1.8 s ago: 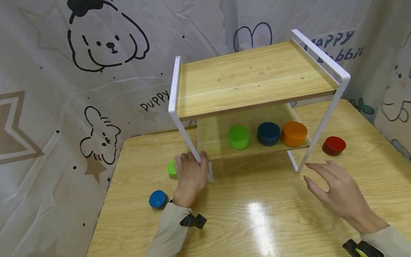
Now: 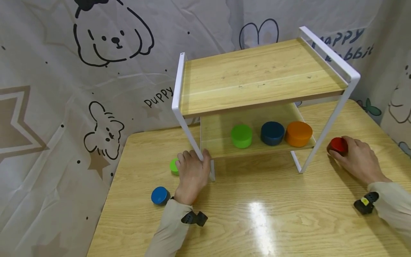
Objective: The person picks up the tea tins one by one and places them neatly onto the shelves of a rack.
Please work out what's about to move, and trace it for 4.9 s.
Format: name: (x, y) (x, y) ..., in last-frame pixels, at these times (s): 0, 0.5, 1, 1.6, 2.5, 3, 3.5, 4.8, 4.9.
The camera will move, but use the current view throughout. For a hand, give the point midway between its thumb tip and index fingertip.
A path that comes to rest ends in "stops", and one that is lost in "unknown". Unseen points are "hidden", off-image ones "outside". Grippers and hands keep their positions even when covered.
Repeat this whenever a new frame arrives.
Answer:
red round tea tin: (338, 147) (338, 147) (339, 147) (336, 155) (330, 168) (323, 177) (294, 180) (244, 162) (240, 161)
right hand: (332, 144) (333, 143) (333, 144) (331, 150) (324, 164) (316, 173) (287, 177) (237, 159) (233, 159)

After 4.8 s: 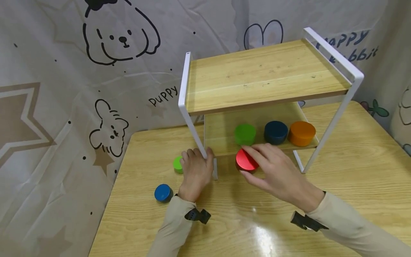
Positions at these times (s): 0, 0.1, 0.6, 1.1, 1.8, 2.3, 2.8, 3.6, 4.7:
red round tea tin: (247, 160) (243, 159) (226, 147) (219, 141) (216, 138) stops
right hand: (240, 157) (237, 157) (221, 147) (214, 139) (212, 136) (211, 137) (211, 137) (307, 152) (315, 142)

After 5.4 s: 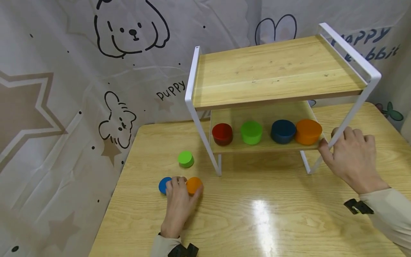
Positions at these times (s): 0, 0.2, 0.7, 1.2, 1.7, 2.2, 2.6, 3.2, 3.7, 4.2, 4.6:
orange round tea tin: (194, 186) (194, 187) (194, 186) (196, 186) (200, 174) (219, 156) (257, 127) (315, 93) (339, 71) stops
left hand: (195, 183) (195, 184) (196, 183) (198, 182) (203, 171) (222, 153) (257, 126) (310, 98) (334, 81) (334, 78) (330, 74)

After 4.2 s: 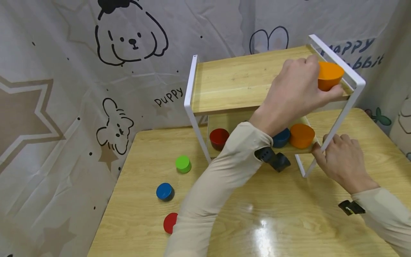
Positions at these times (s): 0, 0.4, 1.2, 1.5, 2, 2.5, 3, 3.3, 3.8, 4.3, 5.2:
red round tea tin: (171, 223) (171, 223) (171, 223) (171, 223) (171, 223) (173, 220) (177, 220) (181, 216) (192, 209) (207, 205) (223, 187)
left hand: (323, 85) (319, 81) (281, 137) (239, 175) (196, 196) (177, 207) (182, 211) (187, 206) (197, 200) (211, 198) (228, 185)

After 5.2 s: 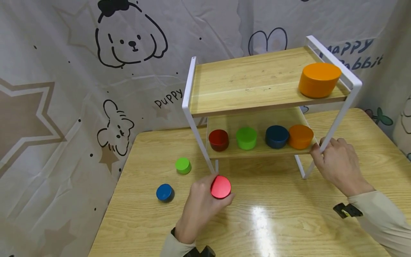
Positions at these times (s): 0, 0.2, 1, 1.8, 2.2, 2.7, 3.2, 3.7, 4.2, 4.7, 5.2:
red round tea tin: (220, 187) (226, 177) (251, 137) (281, 83) stops
left hand: (227, 186) (233, 175) (260, 140) (288, 88) (289, 84) (289, 82) (284, 84) (276, 86) (248, 102) (220, 142) (181, 177)

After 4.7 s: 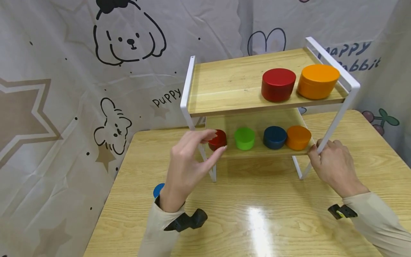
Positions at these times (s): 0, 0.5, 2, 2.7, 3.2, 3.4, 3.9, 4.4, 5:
blue round tea tin: (161, 191) (161, 191) (163, 192) (167, 185) (174, 178) (182, 172) (207, 161) (233, 138) (244, 98)
left hand: (219, 142) (179, 176) (167, 187) (170, 178) (177, 167) (183, 160) (202, 148) (225, 127) (245, 94)

